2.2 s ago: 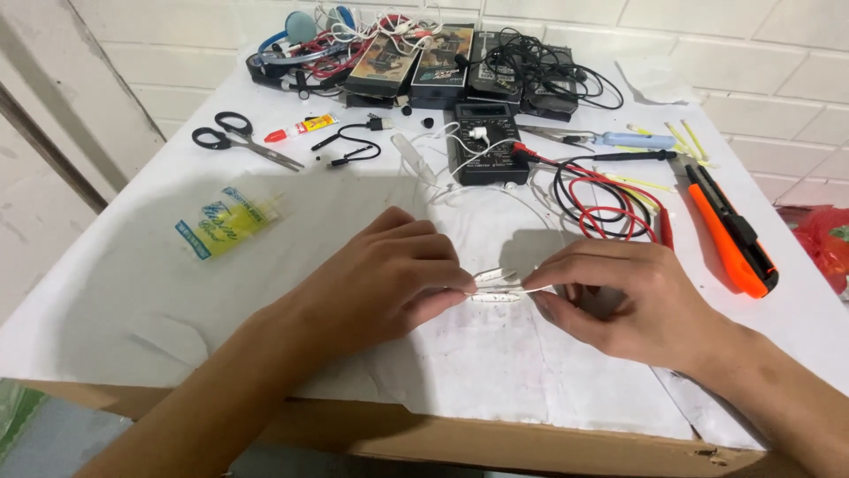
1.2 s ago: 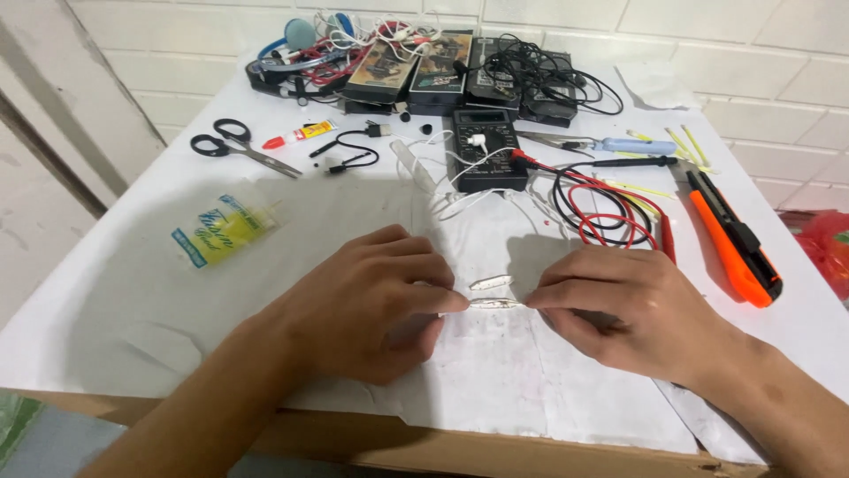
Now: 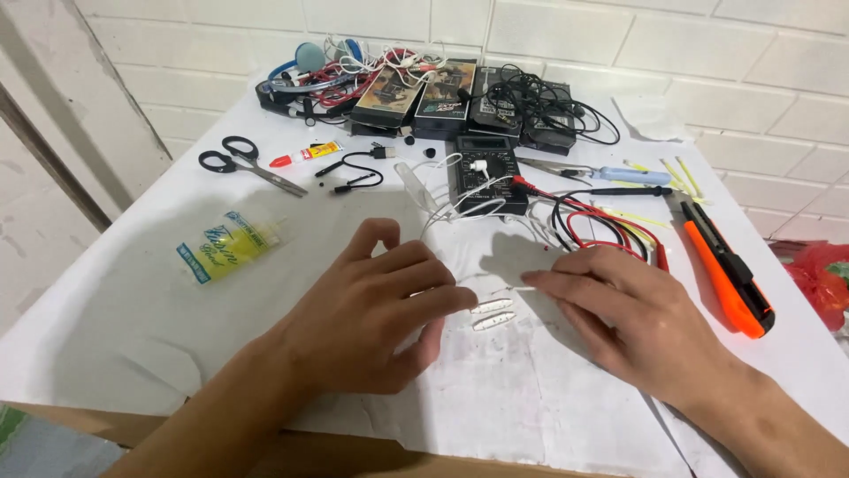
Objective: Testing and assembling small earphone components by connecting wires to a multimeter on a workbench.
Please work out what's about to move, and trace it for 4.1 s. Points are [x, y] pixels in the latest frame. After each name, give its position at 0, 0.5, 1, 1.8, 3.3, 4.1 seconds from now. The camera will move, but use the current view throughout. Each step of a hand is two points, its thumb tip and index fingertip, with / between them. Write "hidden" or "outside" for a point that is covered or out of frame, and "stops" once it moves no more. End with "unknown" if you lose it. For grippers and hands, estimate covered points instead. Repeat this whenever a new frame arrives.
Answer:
white wired earphones: [501, 289] [499, 293] [489, 224] [486, 280] [477, 328] [477, 328]
white plastic remote casing half: [494, 321] [494, 321] [494, 321] [494, 321] [460, 315] [464, 319]
left hand: [432, 315]/[467, 306] [461, 299]/[462, 287] [459, 203]/[453, 191] [448, 287]/[461, 286] [442, 372]/[454, 349] [470, 381]/[435, 356]
right hand: [556, 300]/[528, 279] [554, 303]/[536, 293] [517, 267]/[513, 258] [526, 295]/[510, 285] [515, 330]/[492, 324] [517, 346]/[491, 329]

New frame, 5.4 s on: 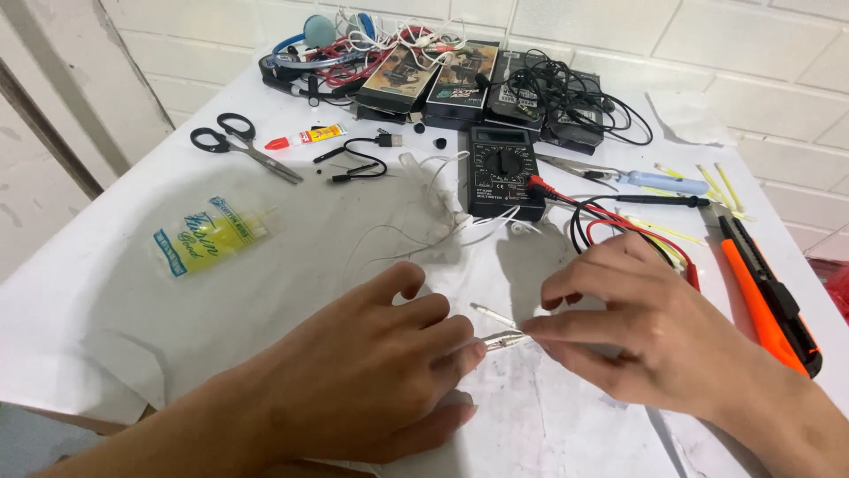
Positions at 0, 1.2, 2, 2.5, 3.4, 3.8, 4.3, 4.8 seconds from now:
white wired earphones: [507, 339] [500, 339] [508, 340] [531, 340] [514, 338] [505, 343] [494, 353] [494, 354]
white plastic remote casing half: [503, 341] [495, 342] [503, 345] [523, 345] [499, 347] [496, 348] [492, 357] [493, 358]
white plastic remote casing half: [495, 315] [495, 315] [495, 315] [495, 315] [507, 304] [498, 335] [497, 348] [495, 336]
left hand: [478, 413]/[461, 356] [491, 437]/[455, 358] [522, 437]/[450, 372] [534, 425]/[449, 355] [482, 398]/[438, 364] [478, 394]/[435, 366] [470, 410]/[440, 362] [456, 443]/[455, 370]
right hand: [538, 348]/[525, 332] [541, 366]/[508, 347] [560, 326]/[511, 335] [545, 312]/[522, 303] [524, 300]/[522, 299] [517, 336]/[510, 332] [512, 351]/[509, 352] [519, 339]/[510, 335]

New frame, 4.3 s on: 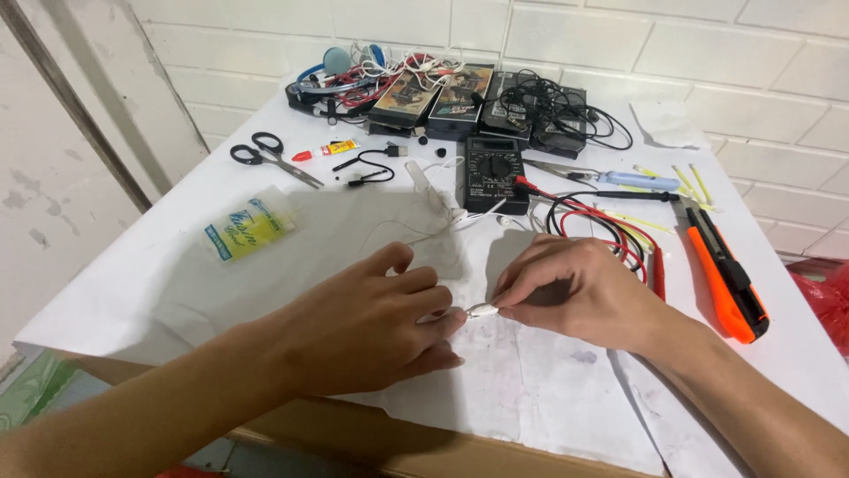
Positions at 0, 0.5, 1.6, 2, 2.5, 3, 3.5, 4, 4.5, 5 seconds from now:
left hand: [460, 358]/[437, 323] [449, 383]/[450, 330] [452, 338]/[435, 329] [471, 317]/[469, 317] [469, 316]/[476, 297] [469, 318]/[473, 297] [467, 322]/[475, 299] [471, 330]/[475, 317] [476, 357]/[459, 342] [474, 320]/[469, 327]
right hand: [496, 314]/[493, 314] [503, 306]/[496, 303] [500, 321]/[493, 323] [499, 316]/[494, 321] [518, 313]/[511, 306] [511, 309]/[504, 307] [507, 306]/[492, 304] [509, 306]/[487, 310] [521, 307]/[487, 321] [538, 321]/[487, 324]

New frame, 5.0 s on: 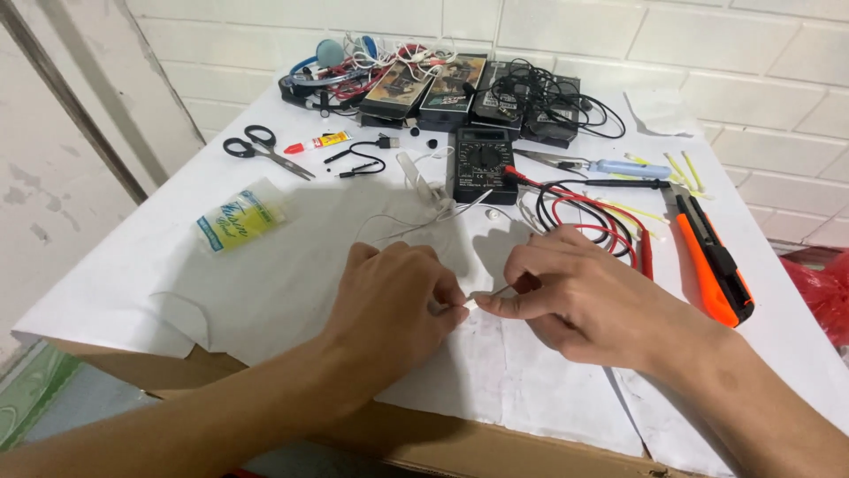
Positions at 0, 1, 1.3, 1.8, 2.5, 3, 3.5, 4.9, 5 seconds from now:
white wired earphones: [474, 301] [505, 272] [507, 278] [504, 280] [506, 280] [500, 279] [500, 279] [504, 259] [505, 261]
white plastic remote casing half: [471, 305] [505, 275] [507, 279] [504, 282] [506, 281] [499, 282] [500, 281] [504, 261] [505, 262]
white plastic remote casing half: [471, 303] [505, 271] [507, 277] [504, 278] [506, 277] [499, 278] [500, 277] [504, 258] [505, 260]
left hand: [463, 308]/[459, 315] [493, 284]/[499, 257] [495, 287]/[503, 269] [493, 290]/[497, 272] [492, 288]/[506, 276] [494, 296]/[503, 274] [483, 280]/[486, 294] [481, 272]/[493, 253] [485, 274]/[496, 255]
right hand: [526, 308]/[475, 311] [521, 288]/[517, 264] [517, 293]/[515, 272] [512, 294]/[511, 281] [512, 290]/[506, 277] [509, 292]/[497, 274] [527, 284]/[501, 282] [522, 255]/[507, 290] [521, 253]/[507, 291]

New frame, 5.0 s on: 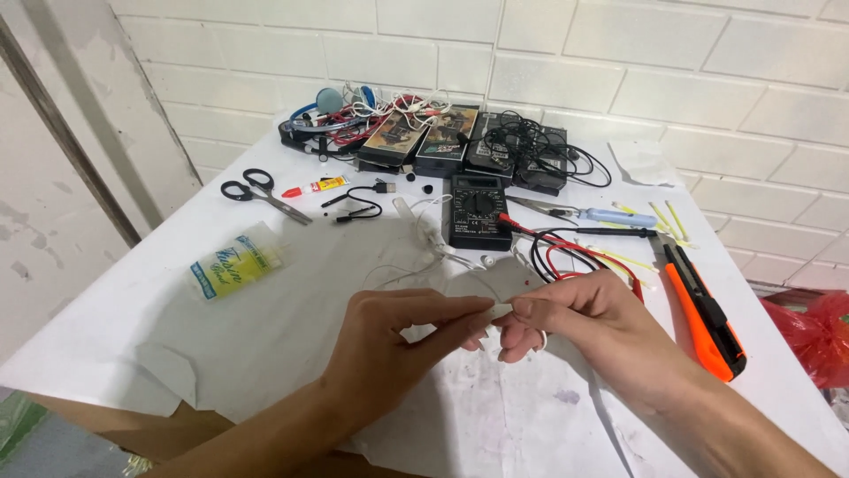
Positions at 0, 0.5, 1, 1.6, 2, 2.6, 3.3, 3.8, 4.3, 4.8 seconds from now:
white wired earphones: [500, 311] [498, 308] [500, 321] [504, 340] [499, 343] [495, 354] [495, 360] [486, 346] [492, 343] [483, 337]
white plastic remote casing half: [500, 312] [498, 309] [500, 323] [504, 341] [499, 345] [496, 355] [497, 362] [490, 348] [496, 345] [484, 339]
white plastic remote casing half: [500, 309] [498, 307] [500, 319] [504, 337] [499, 342] [496, 352] [497, 358] [490, 345] [496, 342] [484, 336]
left hand: [480, 325]/[491, 305] [482, 323]/[490, 305] [487, 335]/[490, 318] [481, 351]/[489, 336] [487, 346]/[490, 328] [474, 361]/[473, 348] [480, 365]/[487, 346] [478, 356]/[472, 359] [476, 346]/[463, 353] [479, 355]/[469, 353]
right hand: [516, 303]/[502, 340] [514, 301]/[499, 330] [503, 337]/[495, 333] [507, 357]/[501, 339] [505, 362]/[509, 344] [500, 392]/[502, 339] [508, 376]/[517, 356] [505, 356]/[516, 359] [506, 353]/[514, 361] [507, 347]/[516, 357]

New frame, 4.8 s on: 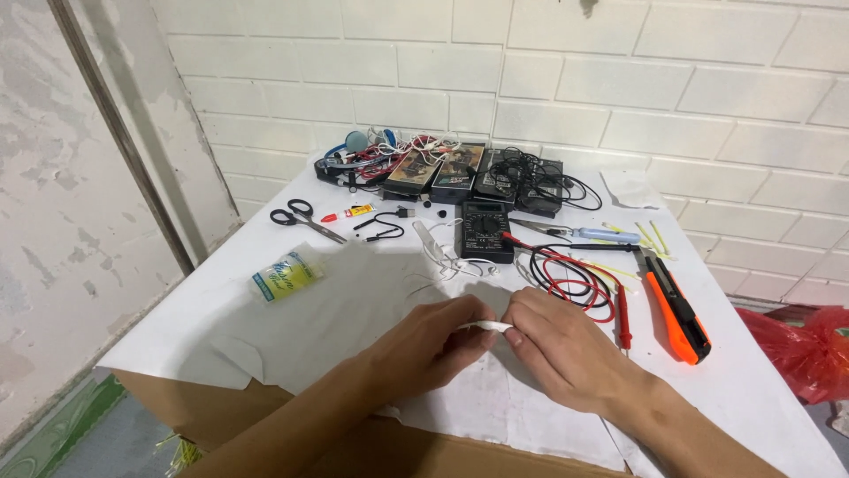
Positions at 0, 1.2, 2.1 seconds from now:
white wired earphones: [492, 325] [505, 313] [484, 299]
white plastic remote casing half: [494, 327] [509, 316] [487, 302]
white plastic remote casing half: [494, 324] [509, 313] [487, 299]
left hand: [489, 339]/[482, 338] [478, 310]/[477, 310] [472, 304]/[478, 289]
right hand: [511, 331]/[520, 343] [513, 324]/[512, 337] [502, 310]/[502, 301]

